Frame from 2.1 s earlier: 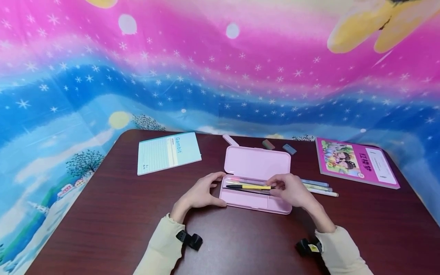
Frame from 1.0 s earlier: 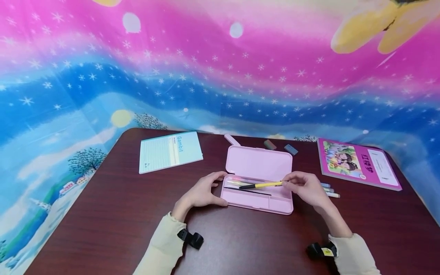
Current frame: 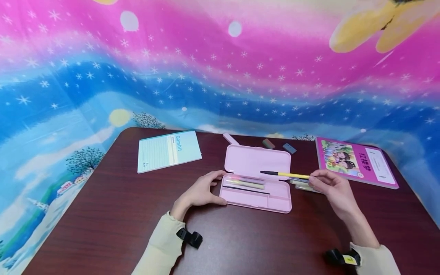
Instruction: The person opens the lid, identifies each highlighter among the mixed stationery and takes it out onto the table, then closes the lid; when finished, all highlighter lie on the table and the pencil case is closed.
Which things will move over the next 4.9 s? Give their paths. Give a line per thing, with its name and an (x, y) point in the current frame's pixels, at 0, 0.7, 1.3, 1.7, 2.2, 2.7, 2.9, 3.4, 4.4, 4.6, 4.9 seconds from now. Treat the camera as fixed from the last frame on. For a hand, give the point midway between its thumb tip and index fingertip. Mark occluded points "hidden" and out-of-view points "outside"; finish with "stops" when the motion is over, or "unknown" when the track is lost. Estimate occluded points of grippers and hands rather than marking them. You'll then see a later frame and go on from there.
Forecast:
yellow and black pen: (288, 175) (321, 192) (322, 198) (320, 195) (320, 194) (325, 199) stops
right hand: (309, 177) (341, 195) (340, 198) (338, 195) (337, 194) (341, 186) (332, 182) (286, 179) (260, 194) stops

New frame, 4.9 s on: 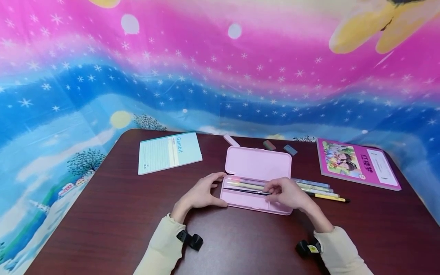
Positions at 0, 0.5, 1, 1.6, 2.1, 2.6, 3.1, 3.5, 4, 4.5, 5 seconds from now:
black pen: (250, 192) (253, 190) (264, 170) (287, 176) (314, 193) (325, 205) (326, 202) (324, 203) (328, 206) stops
right hand: (261, 196) (268, 191) (282, 176) (307, 180) (332, 195) (343, 206) (342, 204) (342, 205) (338, 191) (286, 188) (261, 185)

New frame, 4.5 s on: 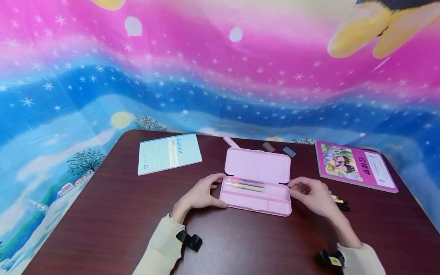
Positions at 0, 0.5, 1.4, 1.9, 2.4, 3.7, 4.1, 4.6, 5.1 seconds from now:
pale yellow highlighter: (245, 187) (245, 187) (245, 190) (245, 190) (244, 190) (260, 168) (269, 168) (298, 181) (318, 199)
right hand: (285, 189) (261, 186) (252, 194) (255, 194) (252, 195) (271, 170) (286, 170) (310, 184) (335, 201)

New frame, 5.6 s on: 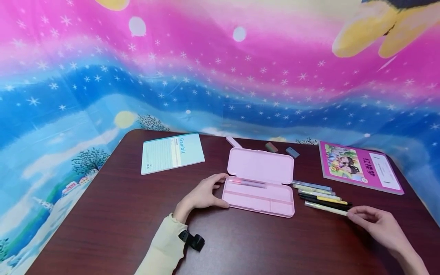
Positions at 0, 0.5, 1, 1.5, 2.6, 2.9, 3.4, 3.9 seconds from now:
right hand: (343, 213) (343, 214) (347, 216) (333, 193) (258, 185) (255, 189) (255, 194) (257, 196)

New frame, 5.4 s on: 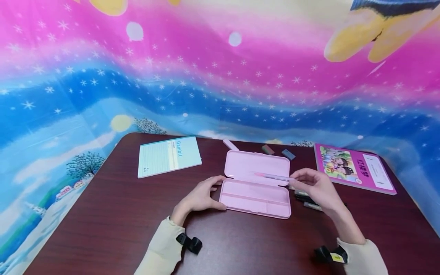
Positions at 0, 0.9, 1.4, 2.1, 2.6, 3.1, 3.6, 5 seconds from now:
pink highlighter: (271, 176) (316, 203) (326, 215) (323, 212) (322, 213) (329, 212) stops
right hand: (286, 180) (334, 206) (340, 218) (338, 218) (339, 218) (337, 203) (305, 179) (289, 171)

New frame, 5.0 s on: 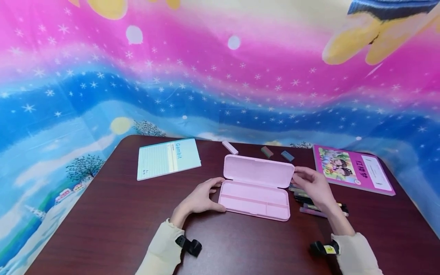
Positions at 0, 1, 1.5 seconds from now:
right hand: (289, 172) (285, 196) (278, 199)

